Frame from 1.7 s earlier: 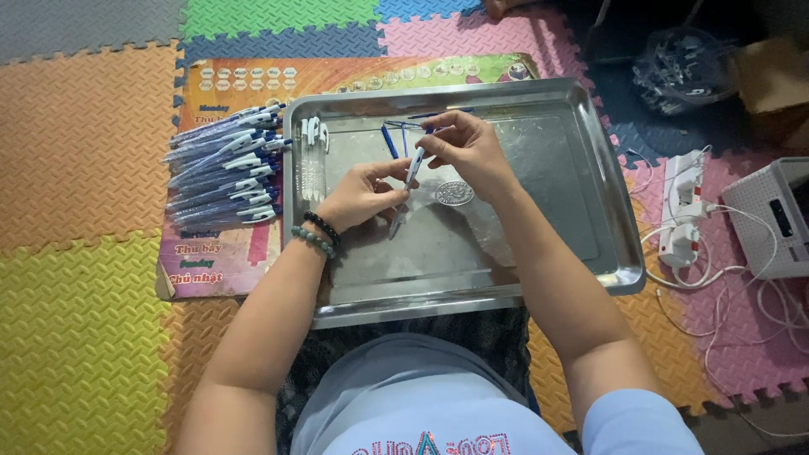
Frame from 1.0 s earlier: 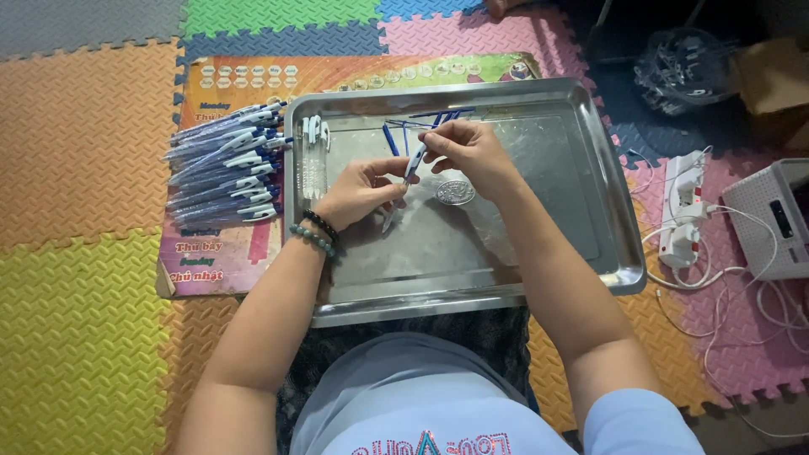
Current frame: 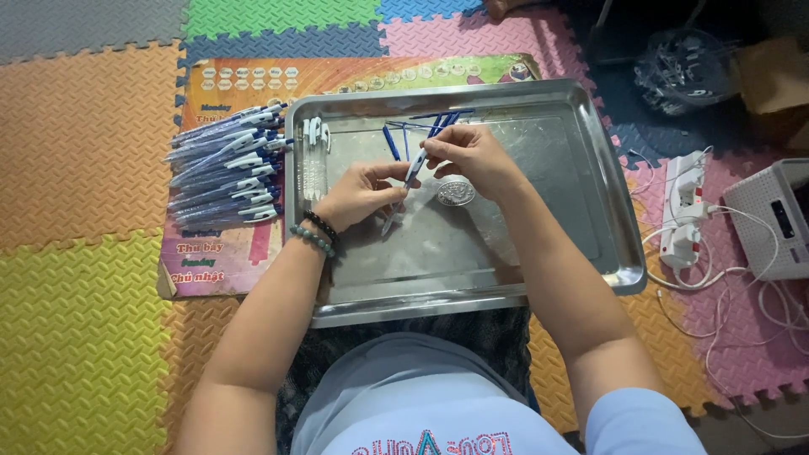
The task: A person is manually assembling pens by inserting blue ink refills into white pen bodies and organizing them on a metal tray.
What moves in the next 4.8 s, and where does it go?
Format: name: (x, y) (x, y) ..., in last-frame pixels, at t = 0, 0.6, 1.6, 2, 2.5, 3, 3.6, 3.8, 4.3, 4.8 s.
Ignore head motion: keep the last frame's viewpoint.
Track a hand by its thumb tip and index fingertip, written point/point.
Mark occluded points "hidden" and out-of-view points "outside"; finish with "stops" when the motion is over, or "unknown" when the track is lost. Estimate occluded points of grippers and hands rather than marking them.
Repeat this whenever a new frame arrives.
white and clear pen with blue refill: (406, 187) (400, 168) (228, 119) hidden hidden hidden hidden hidden hidden hidden
white and clear pen body: hidden hidden hidden hidden hidden hidden (350, 164) (350, 164) (378, 195) (374, 204)
bunch of empty white pen bodies: (313, 154) (313, 154) (313, 154) (313, 154) (323, 146) (342, 157) (349, 152) stops
left hand: (400, 198)/(409, 167) (393, 184)/(404, 160) (228, 124)/(237, 108) (292, 132)/(300, 126) (329, 156)/(316, 151) (342, 157)/(329, 145) (316, 106)/(304, 89) (330, 111)/(319, 96) (393, 175)/(381, 160) (393, 187)/(385, 174)
right hand: (430, 144)/(429, 147) (436, 133)/(438, 135) (512, 109)/(507, 96) (490, 126)/(485, 107) (458, 146)/(450, 135) (482, 126)/(483, 109) (465, 142)/(460, 130) (460, 142)/(458, 131) (402, 183)/(404, 172) (406, 194)/(402, 185)

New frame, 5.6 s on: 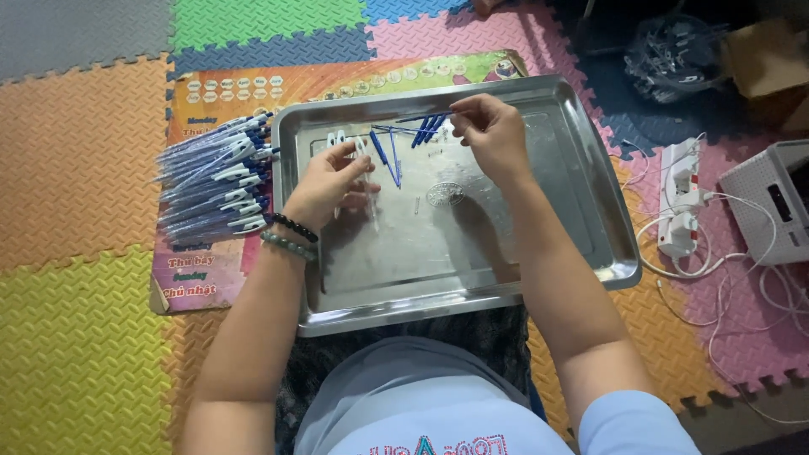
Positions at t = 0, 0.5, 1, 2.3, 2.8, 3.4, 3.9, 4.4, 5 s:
white and clear pen body: (367, 183) (397, 204) (396, 202) (391, 209) (406, 228) (387, 192) stops
thin blue ink refill: (394, 155) (394, 155) (394, 155) hidden (442, 134) (475, 96) (433, 117) (418, 129) hidden
left hand: (365, 157)/(363, 144) (397, 201)/(404, 172) (393, 200)/(403, 171) (388, 196)/(396, 157) (407, 225)/(423, 182) (385, 192)/(394, 159) (390, 199)/(403, 166) (390, 198)/(404, 165) (389, 191)/(395, 152)
right hand: (452, 119)/(452, 110) (416, 140)/(420, 129) (410, 150)/(414, 142) (425, 161)/(417, 142) (441, 133)/(449, 89) (474, 100)/(517, 52) (435, 123)/(460, 74) (420, 138)/(437, 88) (406, 137)/(401, 135)

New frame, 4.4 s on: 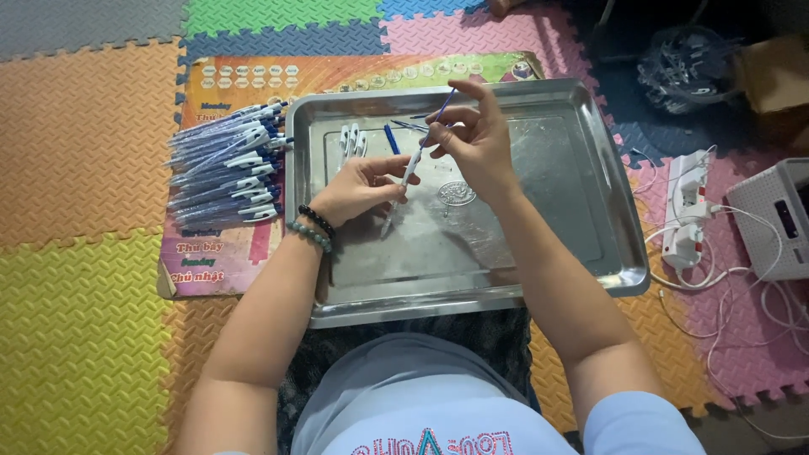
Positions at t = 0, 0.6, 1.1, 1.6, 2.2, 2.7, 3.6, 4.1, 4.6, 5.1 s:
white and clear pen body: (403, 190) (399, 187) (379, 162) (387, 174) (391, 182) (398, 189) (403, 199) stops
blue pen plunger: hidden hidden (450, 125) (446, 139) (447, 147) (426, 154) (434, 144) (429, 137) (426, 138) (420, 145)
left hand: (400, 192)/(415, 160) (399, 185)/(406, 147) (379, 160)/(368, 103) (386, 172)/(386, 117) (393, 180)/(396, 129) (397, 187)/(405, 147) (402, 199)/(414, 161) stops
right hand: (434, 132)/(454, 84) (419, 132)/(414, 129) (463, 116)/(457, 107) (459, 143)/(453, 132) (453, 154)/(448, 117) (435, 153)/(436, 139) (439, 129)/(440, 113) (428, 134)/(434, 117) (422, 142)/(425, 120) (423, 140)/(419, 131)

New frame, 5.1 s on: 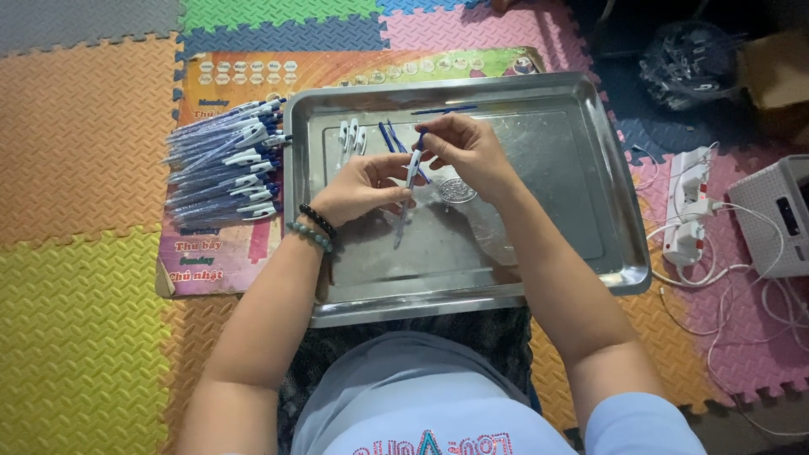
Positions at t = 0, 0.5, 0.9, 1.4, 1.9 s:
left hand: (406, 197)/(414, 157) (401, 194)/(412, 160) (403, 198)/(414, 164) (404, 201)/(417, 166) (404, 202)/(420, 174)
right hand: (424, 137)/(420, 128) (426, 135)/(422, 133) (422, 145)/(425, 149) (420, 152)/(432, 155) (424, 152)/(434, 153)

